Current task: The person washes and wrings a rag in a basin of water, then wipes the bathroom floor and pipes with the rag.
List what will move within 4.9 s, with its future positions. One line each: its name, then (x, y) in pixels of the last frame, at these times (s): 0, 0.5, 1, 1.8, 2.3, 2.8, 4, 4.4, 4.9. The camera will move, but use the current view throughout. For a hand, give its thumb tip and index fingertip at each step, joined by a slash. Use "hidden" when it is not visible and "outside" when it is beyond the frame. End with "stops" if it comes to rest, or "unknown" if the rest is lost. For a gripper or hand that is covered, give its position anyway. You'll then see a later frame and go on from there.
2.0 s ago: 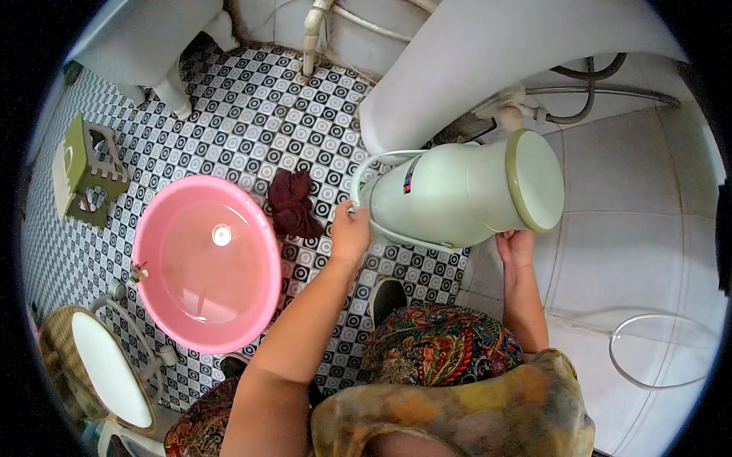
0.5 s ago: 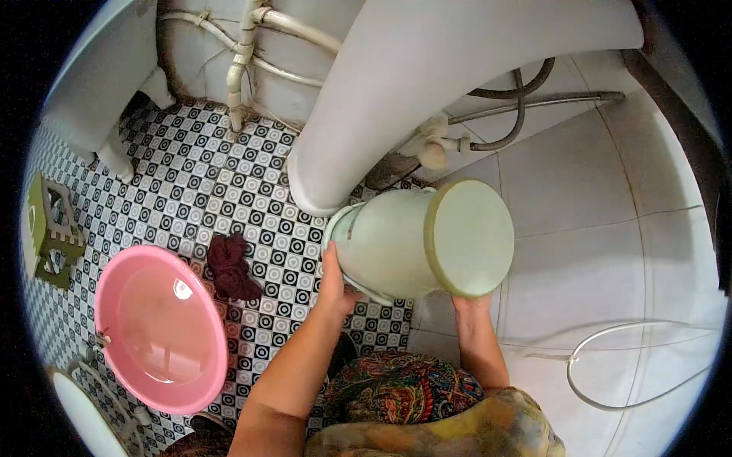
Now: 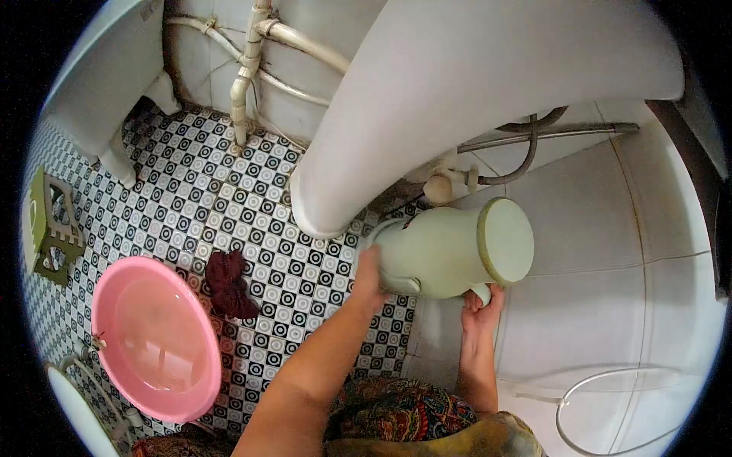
pale green thermos flask: (444, 251) (456, 240) (461, 231) (453, 226) stops
dark maroon rag: (230, 284) (230, 284) (230, 284) (230, 284) (230, 284) (230, 284) (230, 284) (212, 276) (245, 264)
left hand: (378, 247)/(386, 249) (387, 233)/(399, 237) (392, 228)/(398, 228) (298, 307)/(313, 301) (293, 314)/(309, 305) (283, 317)/(300, 310) (139, 431)/(139, 428) (112, 398)/(109, 392) (102, 387)/(99, 379)
right hand: (497, 280)/(487, 286) (501, 272)/(495, 280) (504, 265)/(496, 276) (416, 275)/(412, 272) (412, 254)/(407, 254) (414, 252)/(412, 255) (210, 271)/(202, 255) (217, 310)/(215, 273) (270, 261)/(268, 252)

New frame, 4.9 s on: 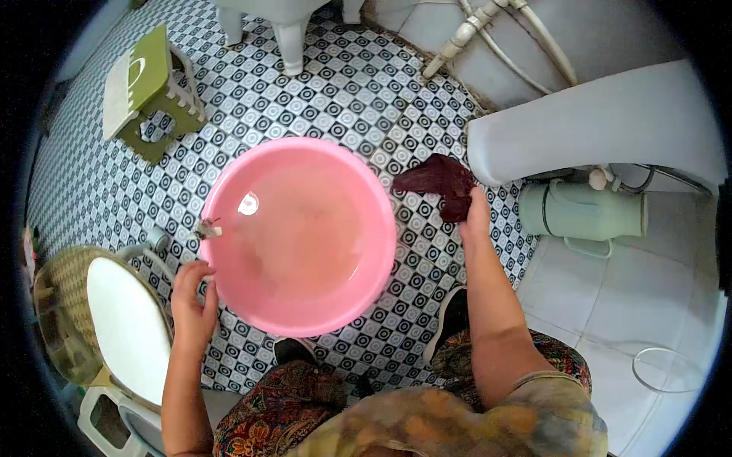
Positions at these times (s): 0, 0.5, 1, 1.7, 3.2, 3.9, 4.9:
dark maroon rag: (443, 183) (394, 135) (418, 88) (414, 152) hidden (333, 142) (333, 142)
pink plastic basin: (299, 236) (299, 236) (299, 236) (299, 236) (252, 197) (227, 184) (227, 181)
left hand: (208, 285)/(209, 274) (213, 321)/(215, 314) (219, 362)/(220, 357) (216, 341)/(215, 335) (195, 285)/(194, 261) (190, 279)/(194, 262) (233, 304)/(233, 289)
right hand: (471, 187)/(465, 179) (400, 143)/(400, 124) (417, 100)/(428, 83) (408, 175)/(422, 158) (325, 224)/(322, 210) (287, 220)/(284, 205) (351, 190)/(350, 186)

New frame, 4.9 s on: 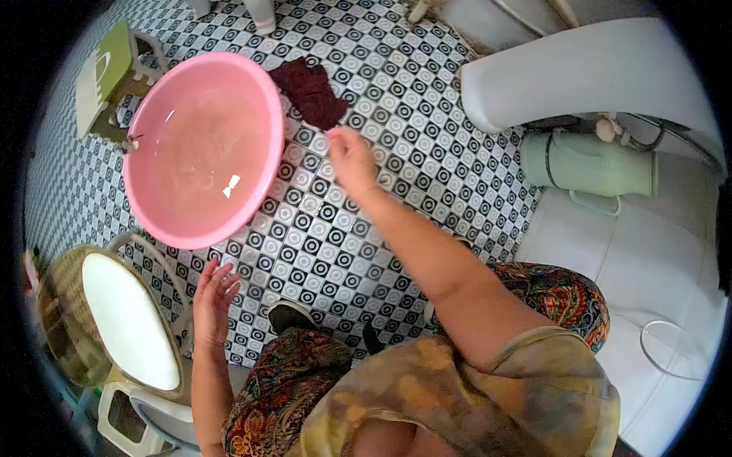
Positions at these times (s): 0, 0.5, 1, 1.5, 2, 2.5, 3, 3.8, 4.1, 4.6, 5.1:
dark maroon rag: (310, 93) (292, 84) (421, 121) (369, 125) (312, 156) (328, 185) (422, 180) (345, 176) (346, 177) (459, 204) (527, 221)
left hand: (217, 276)/(217, 261) (224, 286)/(223, 270) (240, 274)/(244, 262) (241, 285)/(245, 276) (249, 285)/(253, 277) (249, 292)/(254, 286) (249, 283)/(254, 278) (272, 254)/(269, 243) (274, 250)/(270, 245) (282, 263)/(283, 260) (263, 295)/(263, 292)
right hand: (332, 142)/(331, 138) (304, 121)/(299, 90) (416, 152)/(424, 132) (387, 134)/(388, 110) (319, 181)/(324, 154) (316, 216)/(329, 187) (410, 196)/(426, 181) (336, 215)/(364, 175) (338, 214)/(365, 175) (460, 210)/(465, 196) (518, 239)/(535, 214)

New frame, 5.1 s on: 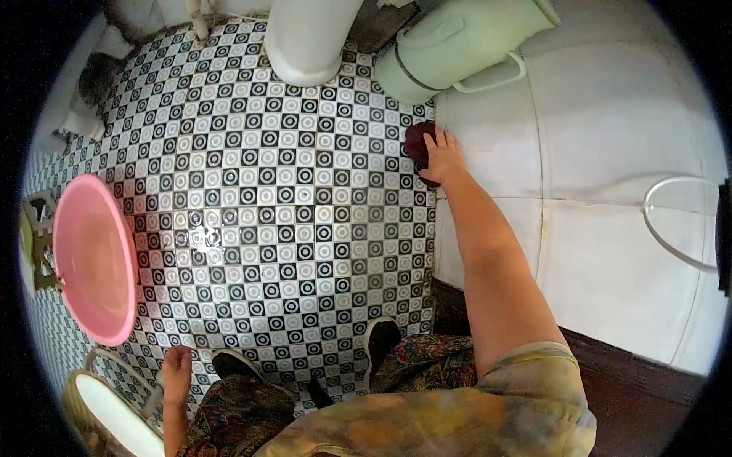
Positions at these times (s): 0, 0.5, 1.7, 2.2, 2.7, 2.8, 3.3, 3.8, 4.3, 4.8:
dark maroon rag: (420, 147) (423, 198) (422, 224) (389, 224) stops
left hand: (186, 356)/(187, 353) (195, 339)/(196, 335) (195, 341)/(197, 336) (192, 343)/(193, 339) (198, 348)/(199, 343) (198, 347)/(199, 342) (197, 341)/(198, 335) (193, 327)/(182, 302) (197, 334)/(193, 317) (186, 324)/(191, 320)
right hand: (422, 172)/(428, 134) (428, 227)/(431, 197) (422, 257)/(420, 233) (429, 259)/(431, 255) (423, 281)/(425, 279) (420, 278)/(421, 278) (331, 266)/(332, 269) (204, 318)/(190, 314) (209, 332)/(198, 326) (211, 344)/(202, 338)

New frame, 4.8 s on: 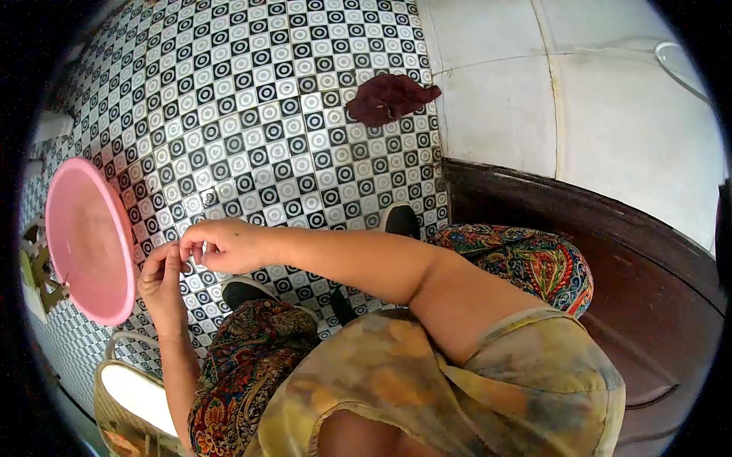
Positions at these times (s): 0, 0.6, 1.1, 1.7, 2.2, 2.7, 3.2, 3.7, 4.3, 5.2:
dark maroon rag: (389, 99) (383, 96) (431, 145) (400, 94) (322, 121) (239, 113) (214, 121) (290, 42) (111, 190) (85, 198)
left hand: (175, 250)/(180, 245) (172, 259)/(176, 255) (172, 258)/(178, 254) (169, 259)/(173, 256) (177, 257)/(181, 254) (171, 260)/(173, 257) (172, 251)/(174, 250) (148, 259)/(152, 257) (70, 292)/(74, 292) (64, 286)/(64, 294)
right hand: (203, 264)/(193, 260) (358, 119)/(388, 83) (438, 172)/(430, 162) (429, 126)/(417, 104) (331, 163)/(320, 144) (304, 131)/(292, 108) (248, 150)/(233, 120) (329, 45)/(330, 31) (186, 186)/(155, 142) (193, 195)/(164, 137)

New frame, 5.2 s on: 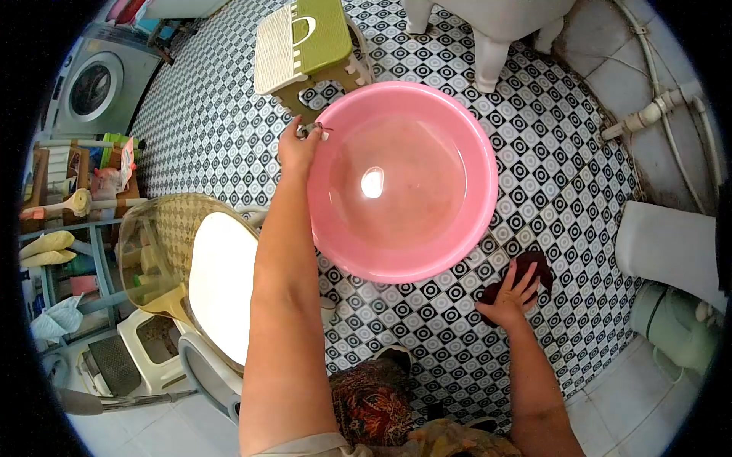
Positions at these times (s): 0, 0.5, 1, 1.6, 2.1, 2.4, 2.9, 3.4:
dark maroon rag: (519, 283) hidden hidden hidden (525, 271) (533, 286) (562, 355) outside
clump of hair and white scrap debris: (316, 131) (318, 132) (317, 125) (325, 124) (317, 130) (305, 116) (400, 229) (345, 451)
left hand: (319, 128)/(302, 121) (314, 127)/(306, 128) (301, 118)/(299, 120) (330, 125)/(324, 118) (308, 120)/(304, 119) (293, 106)/(297, 111) (391, 202)/(393, 194) (304, 443)/(298, 434)

